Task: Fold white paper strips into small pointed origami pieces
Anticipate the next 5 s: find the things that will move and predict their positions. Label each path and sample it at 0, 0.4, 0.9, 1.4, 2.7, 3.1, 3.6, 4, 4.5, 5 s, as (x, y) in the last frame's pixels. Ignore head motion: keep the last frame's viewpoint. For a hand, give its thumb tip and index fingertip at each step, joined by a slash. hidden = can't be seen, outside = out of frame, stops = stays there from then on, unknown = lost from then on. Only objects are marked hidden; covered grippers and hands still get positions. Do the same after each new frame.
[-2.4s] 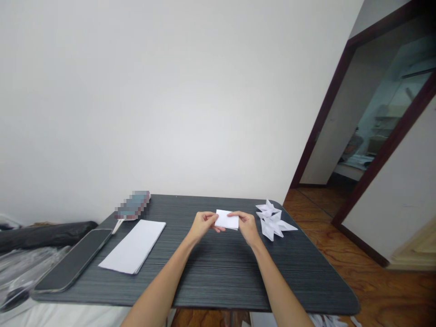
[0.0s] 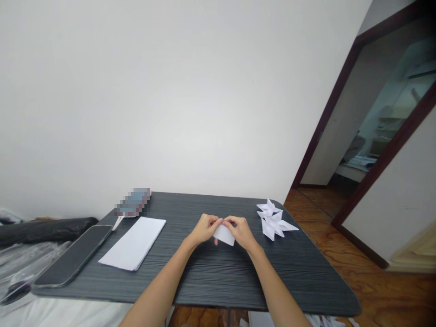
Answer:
small folded white paper piece: (224, 234) (221, 217) (230, 219) (226, 221) (227, 223) (226, 220) (223, 223) (227, 226) stops
left hand: (223, 221)/(222, 233) (215, 210)/(218, 218) (223, 222)/(226, 217) (222, 217)/(223, 218) (221, 220)/(222, 211) (220, 218)/(223, 208) (219, 224)/(220, 232) (220, 216)/(219, 234) (221, 219)/(220, 230) (221, 221)/(219, 231)
right hand: (224, 222)/(222, 227) (235, 211)/(232, 218) (235, 212)/(232, 212) (230, 216)/(229, 217) (228, 220)/(234, 203) (230, 221)/(231, 204) (229, 218)/(225, 223) (228, 222)/(223, 231) (229, 225)/(223, 223) (231, 221)/(223, 218)

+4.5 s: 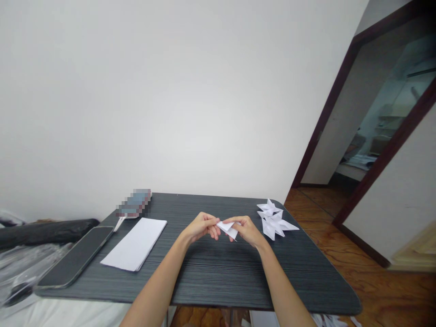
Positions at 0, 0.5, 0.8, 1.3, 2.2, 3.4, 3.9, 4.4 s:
small folded white paper piece: (228, 229) (228, 229) (228, 229) (226, 229) (222, 220) (222, 232) (222, 228) (220, 226)
left hand: (221, 219)/(221, 230) (221, 221)/(219, 231) (221, 222)/(221, 231) (221, 220)/(220, 230) (218, 215)/(221, 213) (219, 230)/(222, 223) (221, 233)/(224, 231) unknown

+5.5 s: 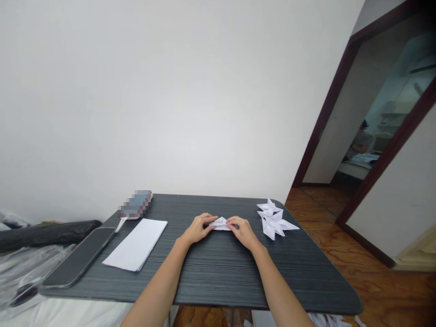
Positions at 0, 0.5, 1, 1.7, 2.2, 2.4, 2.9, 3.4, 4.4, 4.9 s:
left hand: (215, 226)/(220, 220) (215, 224)/(215, 228) (216, 225)/(215, 227) (219, 230)/(225, 232) (216, 227)/(219, 229) (210, 225)/(213, 228) (212, 226)/(214, 221) (214, 226)/(216, 228) (210, 223)/(213, 223) (210, 226)/(218, 227)

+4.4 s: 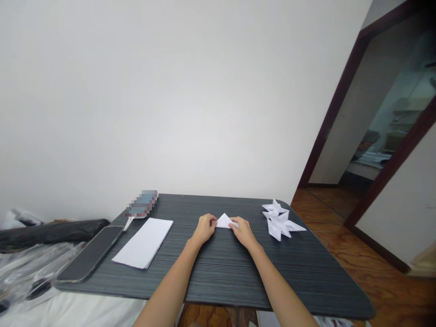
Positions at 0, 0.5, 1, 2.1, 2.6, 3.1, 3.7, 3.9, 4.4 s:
left hand: (216, 223)/(218, 223) (215, 226)/(223, 228) (211, 225)/(217, 227) (217, 221)/(218, 214) (215, 213)/(218, 216) (216, 218)/(217, 216) (217, 219)/(218, 218) (219, 219)/(219, 217) (216, 216)/(217, 215)
right hand: (231, 224)/(227, 220) (232, 224)/(229, 225) (237, 223)/(237, 225) (233, 225)/(232, 223) (233, 217)/(232, 217) (236, 217)/(235, 210) (237, 216)/(235, 215) (237, 216)/(236, 216) (239, 218)/(235, 213)

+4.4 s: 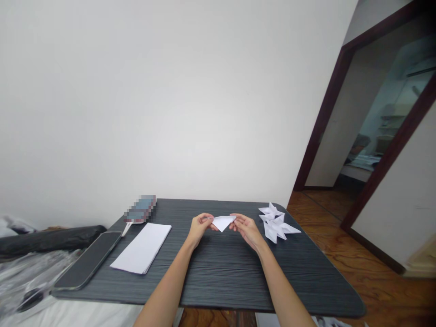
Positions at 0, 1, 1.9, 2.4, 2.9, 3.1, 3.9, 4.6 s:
left hand: (214, 219)/(214, 218) (216, 220)/(216, 220) (212, 221)/(213, 222) (209, 234)/(214, 235) (216, 238)/(214, 237) (221, 235)/(218, 237) (218, 222)/(219, 225) (219, 220)/(218, 221)
right hand: (235, 221)/(231, 216) (235, 221)/(231, 220) (233, 223)/(232, 225) (234, 229)/(230, 233) (232, 242)/(231, 238) (233, 242)/(230, 234) (224, 218)/(223, 221) (224, 221)/(219, 222)

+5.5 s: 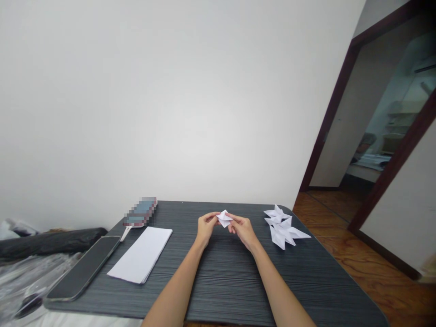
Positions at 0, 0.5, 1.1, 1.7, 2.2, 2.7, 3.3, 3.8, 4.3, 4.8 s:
small folded white paper piece: (224, 218) (224, 219) (224, 222) (225, 226) (221, 223) (223, 224) (227, 223) (226, 225) (229, 222) (218, 226)
left hand: (218, 216)/(221, 214) (223, 218)/(224, 213) (219, 216)/(222, 214) (223, 221)/(224, 220) (219, 218)/(220, 215) (221, 218)/(224, 218) (223, 219)/(227, 216) (222, 218)/(225, 223) (225, 220)/(226, 229) (221, 222)/(220, 224)
right hand: (230, 220)/(225, 213) (230, 220)/(226, 211) (232, 221)/(226, 218) (231, 217)/(228, 223) (226, 226)/(224, 225) (227, 223)/(227, 219) (232, 220)/(232, 219) (230, 222)/(232, 223) (233, 220)/(238, 223) (223, 228)/(227, 232)

